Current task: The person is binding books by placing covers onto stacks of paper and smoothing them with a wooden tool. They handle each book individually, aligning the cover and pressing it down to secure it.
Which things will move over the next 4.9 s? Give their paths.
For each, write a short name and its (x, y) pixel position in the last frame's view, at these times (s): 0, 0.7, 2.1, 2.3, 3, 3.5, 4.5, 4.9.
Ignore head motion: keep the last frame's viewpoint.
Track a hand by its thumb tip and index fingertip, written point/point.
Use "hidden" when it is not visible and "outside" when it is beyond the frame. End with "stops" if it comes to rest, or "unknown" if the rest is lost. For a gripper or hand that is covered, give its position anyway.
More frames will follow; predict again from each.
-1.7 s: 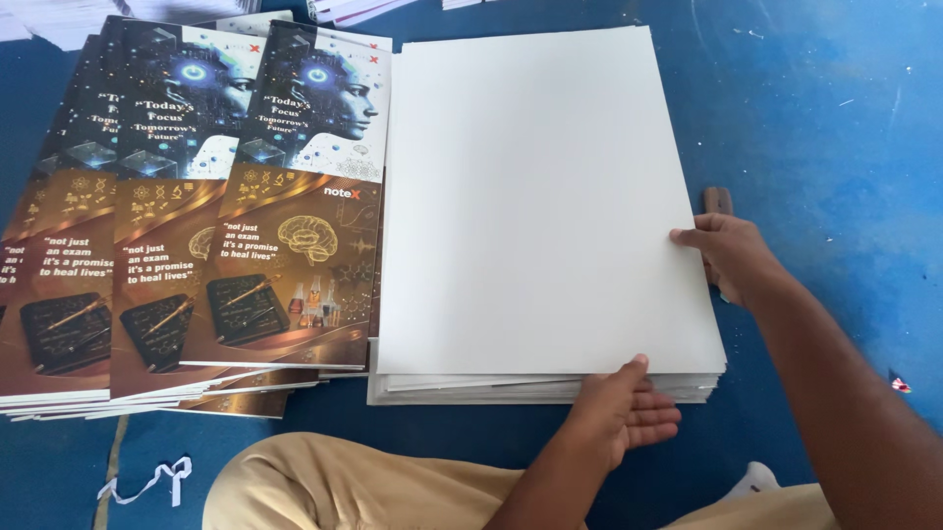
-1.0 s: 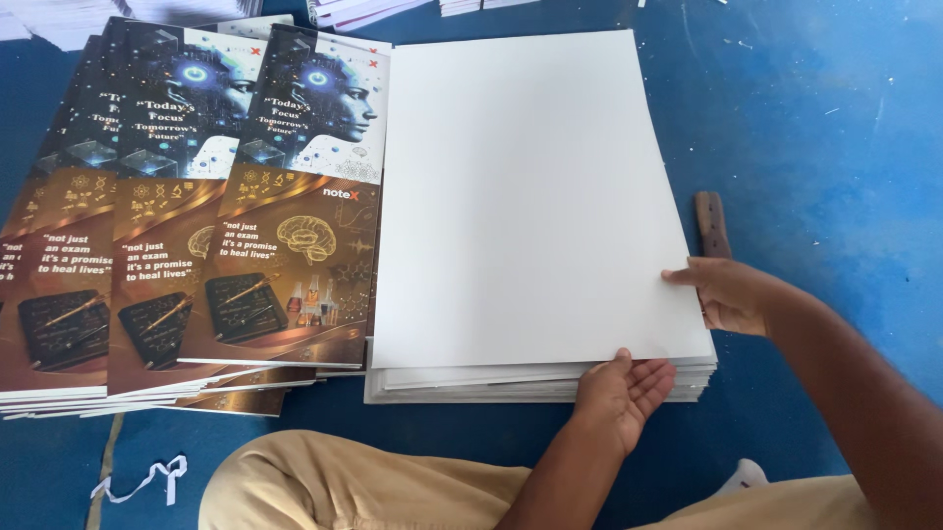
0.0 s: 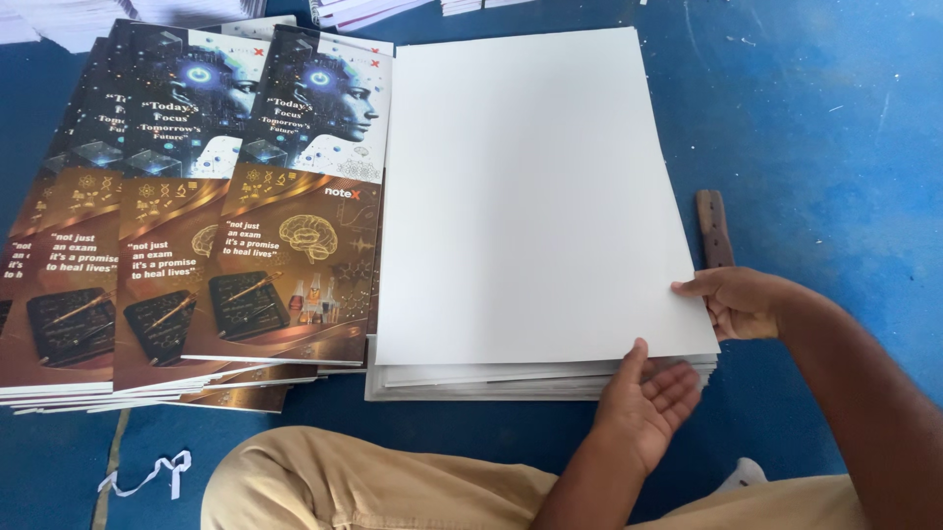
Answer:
printed book cover with white pages: (533, 196) (533, 195) (552, 196) (548, 192) (552, 186) (564, 191) (588, 189) (605, 181)
left hand: (634, 346)/(658, 365) (510, 346)/(525, 341) (412, 287)/(392, 293) (407, 262)/(404, 271) (419, 245)/(403, 232) (428, 265)/(417, 245) (440, 244)/(422, 220) (452, 241)/(437, 216)
right hand: (676, 284)/(674, 299) (673, 285)/(673, 296) (701, 274)/(704, 279) (697, 272)/(702, 278) (690, 276)/(706, 282) (710, 254)/(720, 258) (745, 220)/(753, 209) (762, 197)/(771, 183)

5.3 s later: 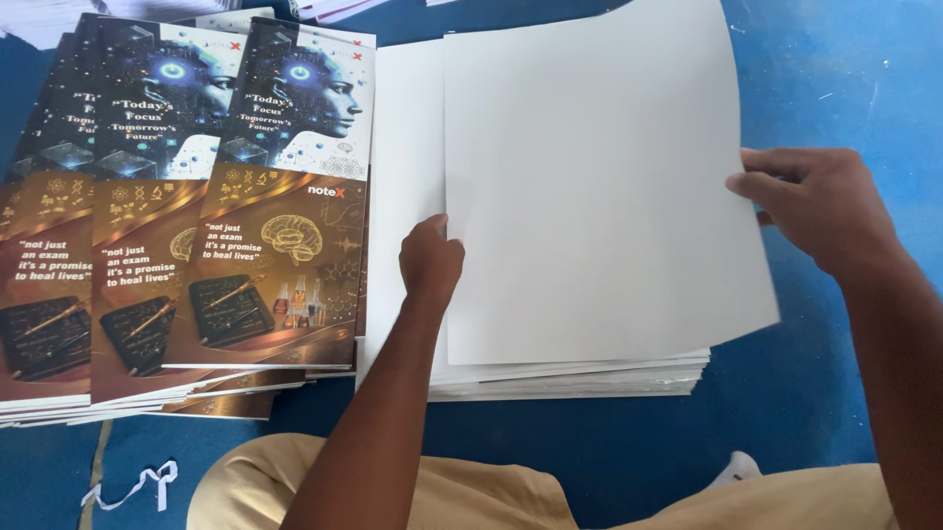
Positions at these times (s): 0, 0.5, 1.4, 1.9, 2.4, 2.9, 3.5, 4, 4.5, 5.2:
printed book cover with white pages: (604, 183) (590, 187) (590, 182) (574, 170) (560, 172) (551, 178) (547, 182) (538, 180) stops
left hand: (455, 243)/(440, 219) (463, 245)/(449, 221) (471, 239)/(469, 226) (506, 194)/(504, 211) (507, 199)/(509, 205) (495, 194)/(496, 205) (490, 202)/(482, 202) (481, 211)/(462, 223) (477, 214)/(456, 213) (470, 215)/(455, 215)
right hand: (735, 179)/(747, 163) (626, 189)/(649, 166) (532, 231)/(551, 192) (502, 243)/(530, 197) (500, 250)/(513, 208) (563, 170)/(585, 129) (568, 161)/(598, 124) (546, 171)/(584, 121) (536, 179)/(575, 122) (531, 183)/(569, 126)

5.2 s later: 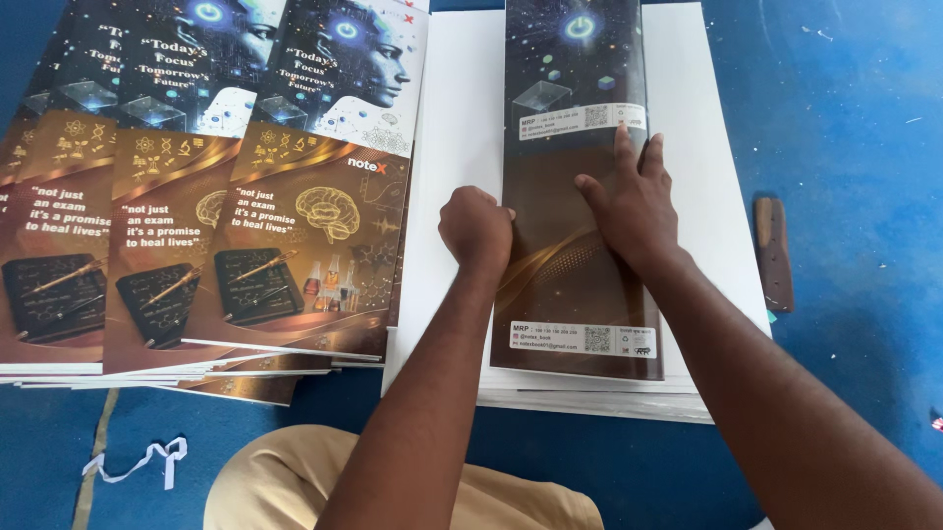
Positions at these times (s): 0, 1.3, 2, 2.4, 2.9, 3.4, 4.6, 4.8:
brown wooden smoothing tool: (774, 255) (774, 255) (774, 255) (774, 255) (774, 255) (774, 255) (755, 260) (768, 248)
left hand: (509, 211)/(494, 210) (508, 193)/(504, 182) (557, 227)/(530, 167) (563, 280)/(559, 163) stops
right hand: (578, 183)/(625, 125) (579, 192)/(618, 141) (570, 195)/(606, 152) (570, 197)/(605, 156) (570, 200)/(603, 159) (587, 198)/(619, 153) (745, 252)/(775, 254) (751, 242)/(772, 241)

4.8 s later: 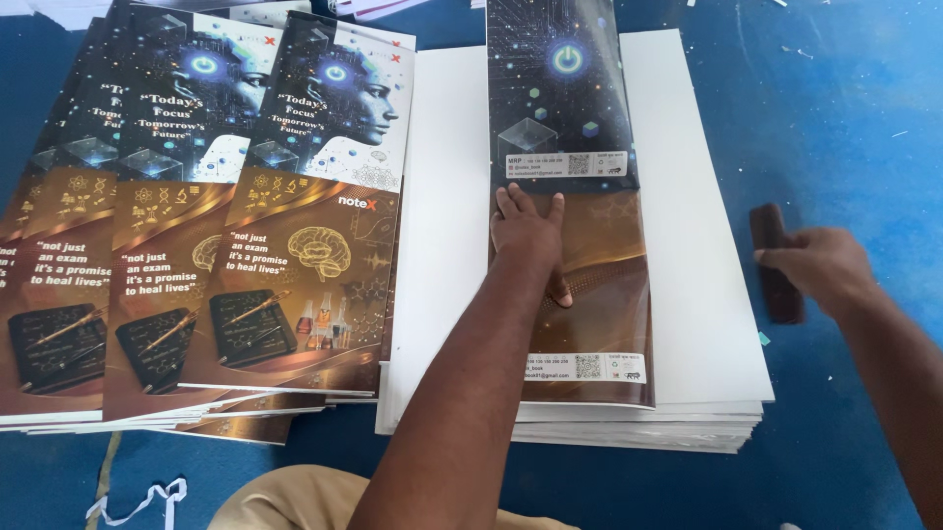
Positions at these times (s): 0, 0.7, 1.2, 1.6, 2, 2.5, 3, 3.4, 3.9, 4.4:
brown wooden smoothing tool: (776, 264) (633, 271) (643, 243) (644, 215) (644, 192) (645, 177) (646, 160) (647, 145) (648, 128) (647, 116)
right hand: (758, 255)/(780, 253) (630, 278)/(612, 247) (641, 248)/(629, 220) (639, 222)/(630, 194) (640, 200)/(629, 172) (640, 186)/(631, 154) (640, 168)/(635, 138) (640, 157)/(637, 126) (643, 140)/(641, 108) (644, 130)/(641, 99)

